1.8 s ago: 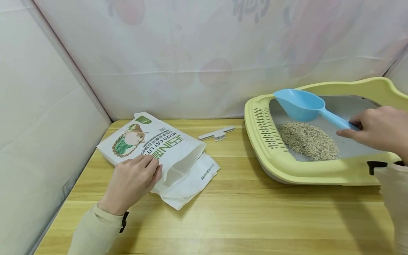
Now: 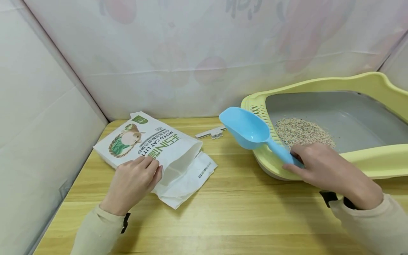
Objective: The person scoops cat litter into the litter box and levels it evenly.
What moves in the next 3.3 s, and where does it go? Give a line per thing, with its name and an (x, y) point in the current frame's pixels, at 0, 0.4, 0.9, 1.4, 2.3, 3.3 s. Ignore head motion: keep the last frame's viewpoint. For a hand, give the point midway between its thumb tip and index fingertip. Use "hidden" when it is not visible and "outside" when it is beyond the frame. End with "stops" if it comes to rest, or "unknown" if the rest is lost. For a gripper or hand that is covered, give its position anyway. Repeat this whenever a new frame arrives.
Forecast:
blue plastic scoop: (256, 134) (248, 141) (237, 157) (237, 168) stops
left hand: (160, 168) (158, 169) (155, 168) (154, 168) (155, 170) (149, 177)
right hand: (297, 167) (287, 177) (275, 191) (269, 199) (270, 207) (239, 132)

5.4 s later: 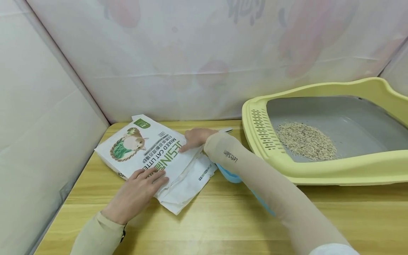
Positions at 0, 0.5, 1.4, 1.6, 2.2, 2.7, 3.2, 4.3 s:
white cat litter bag: (154, 156) (153, 155) (149, 150) (149, 150) (148, 150) (145, 147) stops
left hand: (165, 185) (171, 200) (153, 170) (161, 178) (167, 186) (157, 167) (150, 165) (153, 174)
right hand: (189, 148) (192, 149) (196, 146) (194, 146) (195, 146) (187, 144) (188, 142) (191, 136)

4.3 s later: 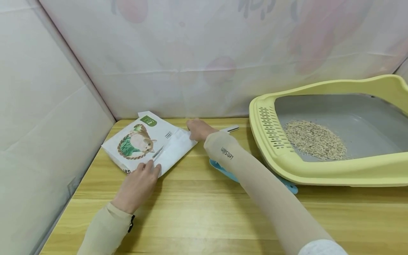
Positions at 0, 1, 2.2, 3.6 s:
silver metal bag clip: (229, 130) (215, 135) (212, 133) (211, 135)
right hand: (197, 134) (224, 133) (222, 130) (223, 133)

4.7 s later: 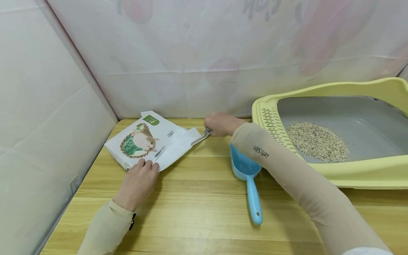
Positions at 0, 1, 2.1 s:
silver metal bag clip: (203, 137) (189, 145) (174, 154)
right hand: (217, 134) (205, 141) (189, 149)

